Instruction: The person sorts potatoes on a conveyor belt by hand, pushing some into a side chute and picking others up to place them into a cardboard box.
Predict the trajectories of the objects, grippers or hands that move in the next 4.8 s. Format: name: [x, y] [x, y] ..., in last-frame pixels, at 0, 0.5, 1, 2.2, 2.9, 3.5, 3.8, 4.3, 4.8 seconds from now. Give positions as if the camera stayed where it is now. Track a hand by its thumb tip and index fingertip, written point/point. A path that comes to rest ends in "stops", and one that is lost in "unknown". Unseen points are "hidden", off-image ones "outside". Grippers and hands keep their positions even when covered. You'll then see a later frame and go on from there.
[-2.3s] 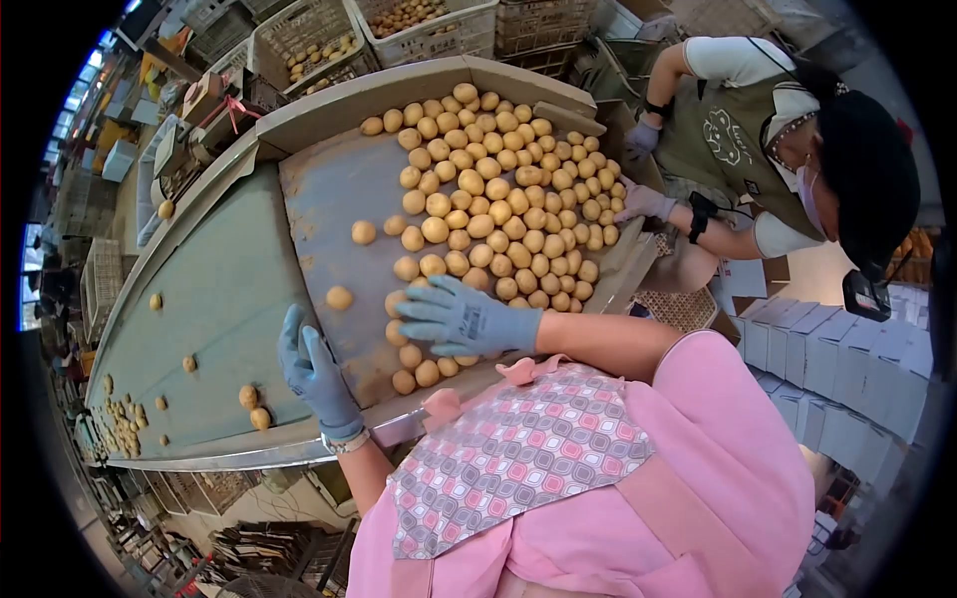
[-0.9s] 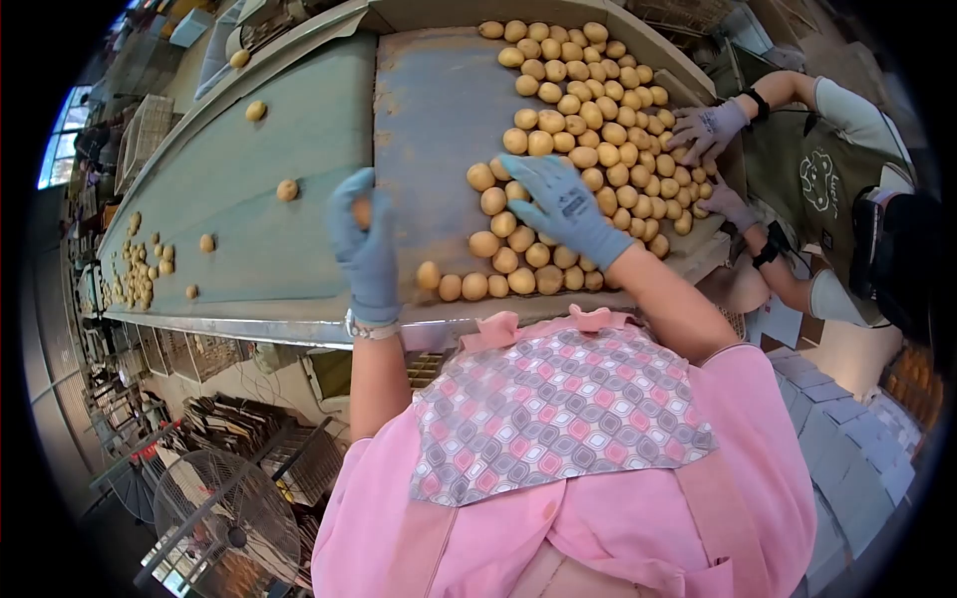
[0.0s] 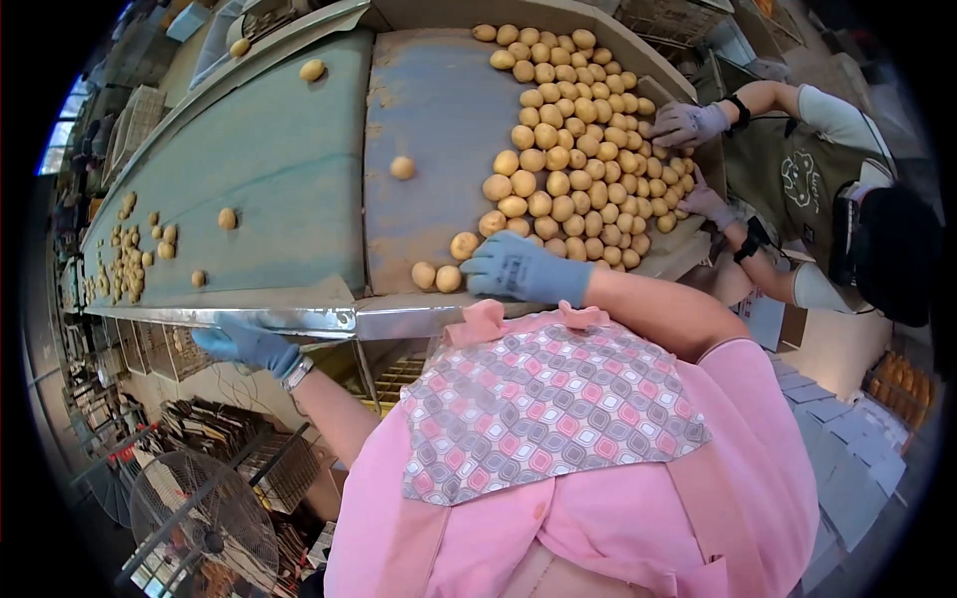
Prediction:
oval yellow potato: hidden hidden hidden hidden hidden [354, 218] [357, 252] [325, 248] hidden
left hand: [219, 315]/[201, 324] [325, 190]/[315, 163] [300, 199]/[290, 172] unknown
right hand: [486, 291]/[478, 288] [527, 223]/[513, 207] [493, 211]/[484, 177] [515, 121]/[511, 85] [488, 77]/[474, 69] [365, 226]/[374, 191] [357, 242]/[366, 225] [554, 273]/[545, 266] [469, 309]/[462, 291]

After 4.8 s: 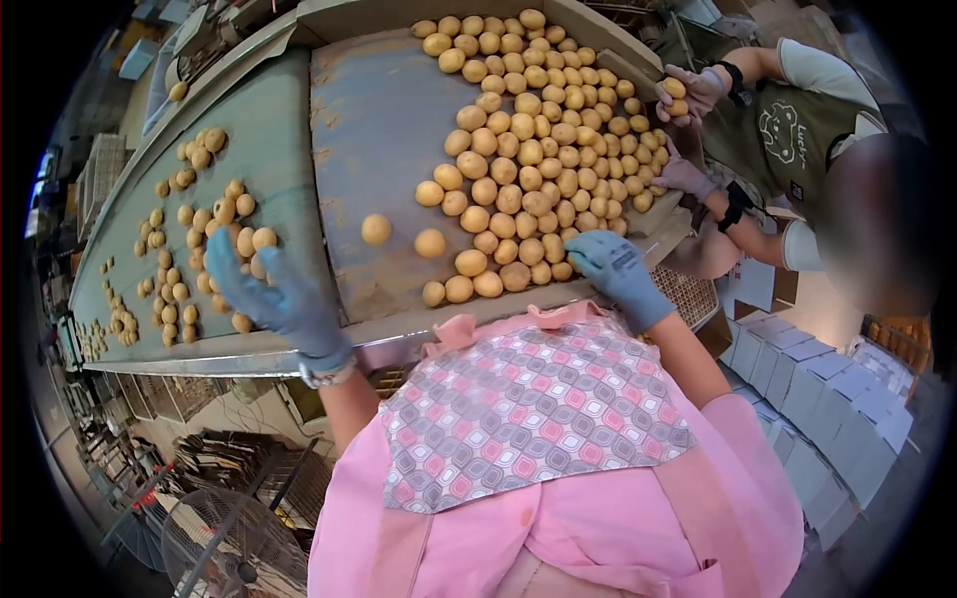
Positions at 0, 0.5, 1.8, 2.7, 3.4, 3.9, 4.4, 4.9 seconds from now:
left hand: [268, 244]/[226, 228] [260, 242]/[230, 224] [352, 257]/[336, 202] [521, 256]/[558, 224] [258, 238]/[257, 199] [215, 275]/[210, 248] [260, 280]/[268, 263] [242, 275]/[247, 252]
right hand: [577, 255]/[568, 244] [479, 257]/[464, 253] [596, 272]/[587, 256] [603, 270]/[596, 254] [598, 275]/[587, 256] [485, 262]/[463, 245] [317, 210]/[309, 185] [424, 216]/[412, 233]

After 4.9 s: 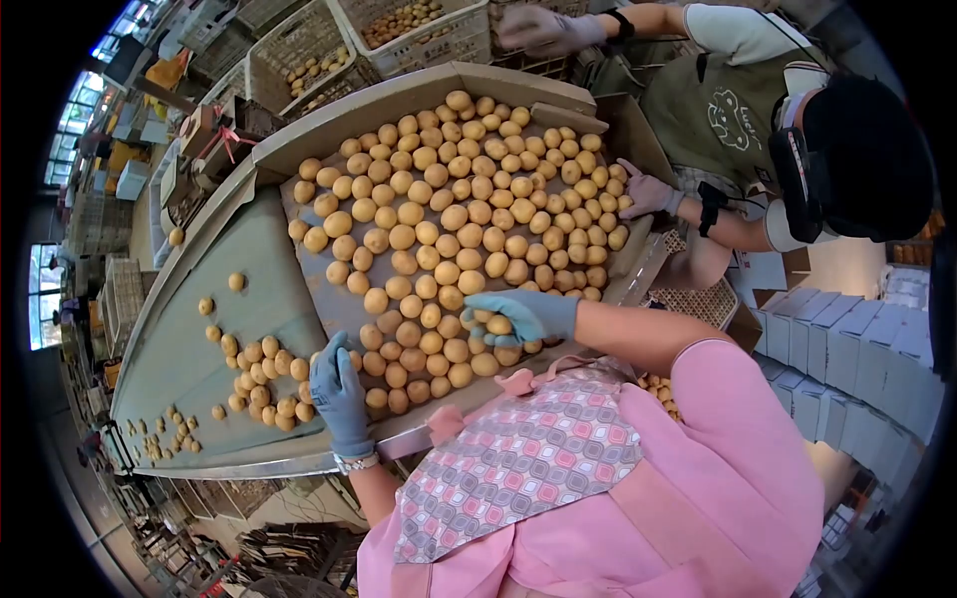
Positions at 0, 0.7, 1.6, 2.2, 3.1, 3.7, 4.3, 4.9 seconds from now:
yellow potato: hidden [406, 304] [429, 109] hidden hidden hidden hidden hidden
left hand: [346, 351]/[345, 336] [312, 360]/[303, 340] [388, 381]/[391, 363] [303, 371]/[294, 350] [291, 376]/[283, 356] [338, 383]/[346, 372] [258, 389]/[245, 369] [275, 321]/[268, 296]
right hand: [466, 290]/[460, 302] [419, 316]/[404, 300] [426, 116]/[412, 109] [385, 221]/[384, 200] [588, 283]/[585, 284] [600, 314]/[605, 312] [308, 304]/[296, 290] [361, 337]/[332, 315]

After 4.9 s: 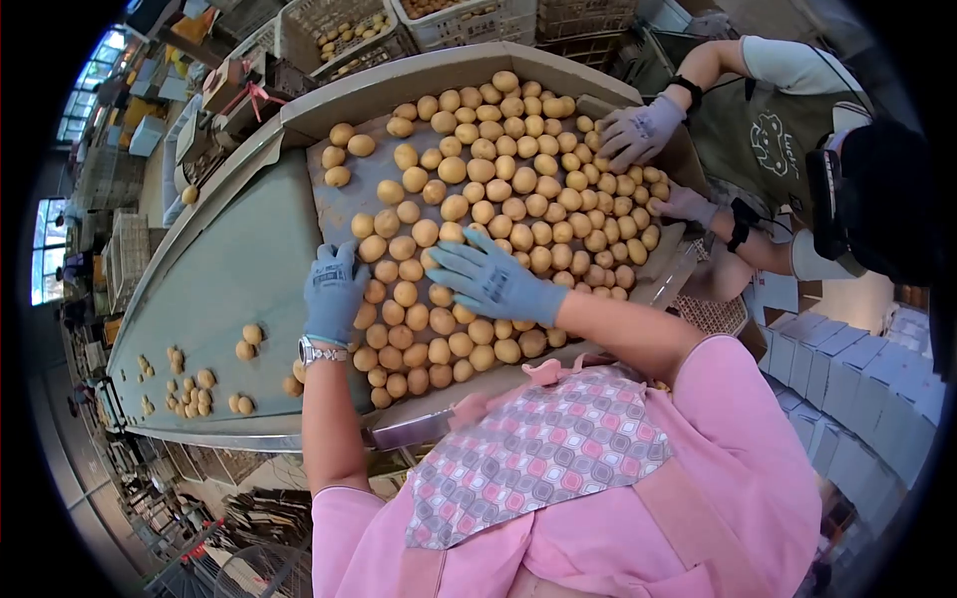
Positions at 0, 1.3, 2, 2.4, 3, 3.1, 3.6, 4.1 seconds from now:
tan potato: hidden [339, 227] [297, 470] hidden hidden hidden hidden hidden
yellow potato: hidden hidden hidden hidden [369, 194] [385, 209] [396, 281] hidden
left hand: [357, 268]/[352, 244] [357, 234]/[342, 200] [282, 471]/[288, 467] [257, 461]/[252, 451] [330, 349]/[318, 327] [323, 347]/[312, 326] [347, 359]/[344, 335] [335, 347]/[316, 315]
right hand: [454, 290]/[432, 266] [457, 197]/[460, 173] [481, 319]/[458, 281] [461, 305]/[440, 285] [375, 229]/[365, 221] [380, 224]/[369, 217] [386, 282]/[380, 267] [448, 370]/[410, 360]

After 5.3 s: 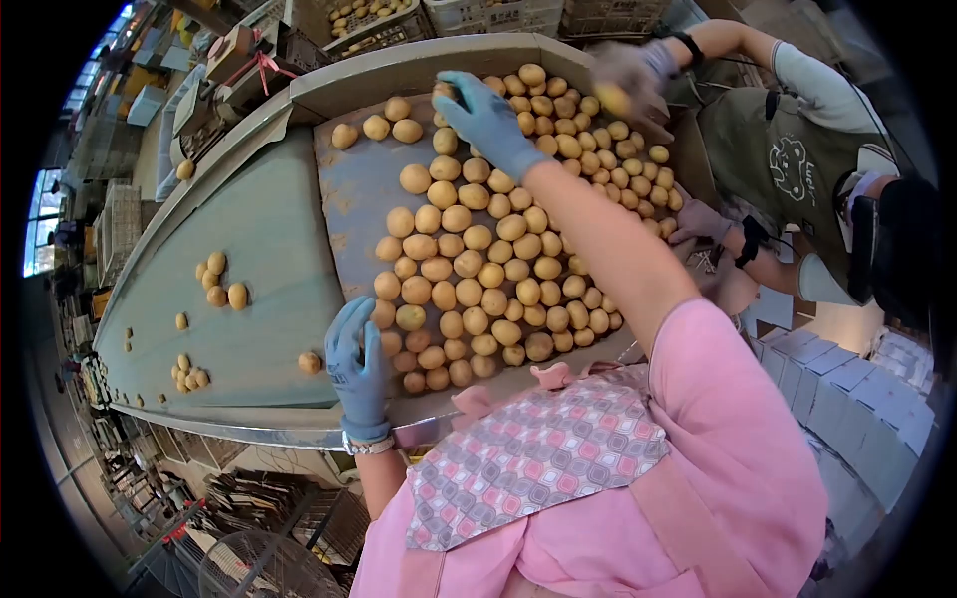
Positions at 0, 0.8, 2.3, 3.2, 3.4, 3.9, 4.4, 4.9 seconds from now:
left hand: [373, 328]/[370, 307] [432, 320]/[426, 302] [450, 362]/[428, 307] [434, 389]/[434, 382] [388, 336]/[374, 308] [348, 325]/[351, 298] [213, 498]/[208, 478] [218, 453]/[204, 454]
right hand: [439, 108]/[439, 88] [487, 313]/[471, 295] [488, 348]/[465, 308] [467, 371]/[436, 357] [479, 324]/[460, 308] [449, 243]/[449, 215] [495, 323]/[471, 288] [392, 395]/[383, 388]

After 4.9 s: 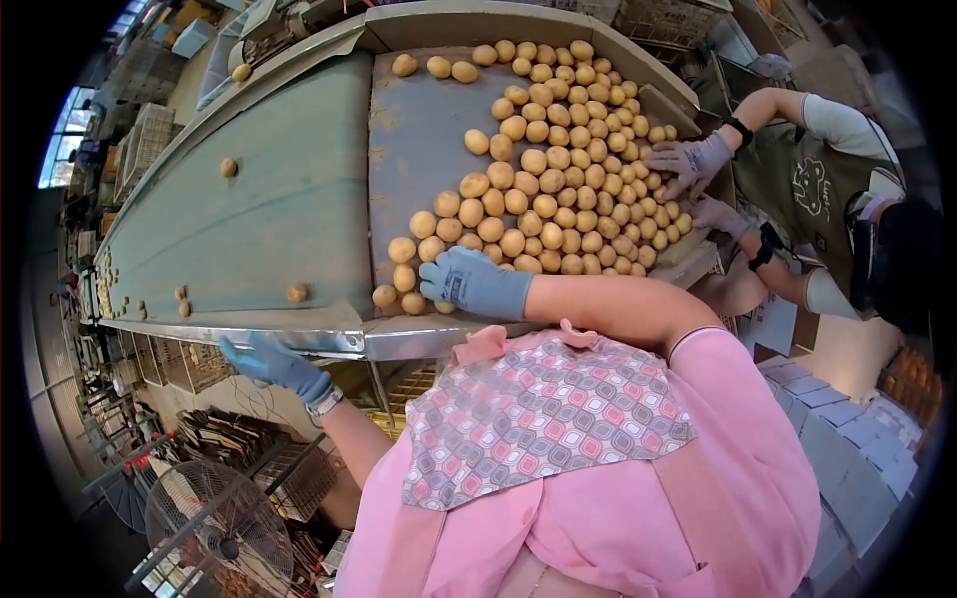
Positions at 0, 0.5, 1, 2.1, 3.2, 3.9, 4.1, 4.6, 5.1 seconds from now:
small tan potato: hidden hidden hidden hidden hidden hidden hidden [564, 179] [499, 1]
left hand: [248, 333]/[227, 336] [472, 317]/[491, 294] [429, 233]/[443, 200] [401, 244]/[396, 218] [422, 261]/[423, 252] [367, 227]/[361, 199] [344, 231]/[336, 206] [371, 232]/[359, 213] [384, 232]/[375, 212]
right hand: [447, 298]/[439, 290] [566, 128]/[566, 93] [556, 192]/[555, 169] [571, 156]/[562, 152] [537, 177]/[531, 169] [459, 273]/[431, 260] [528, 203]/[516, 185] [561, 182]/[556, 163] [543, 36]/[524, 30]

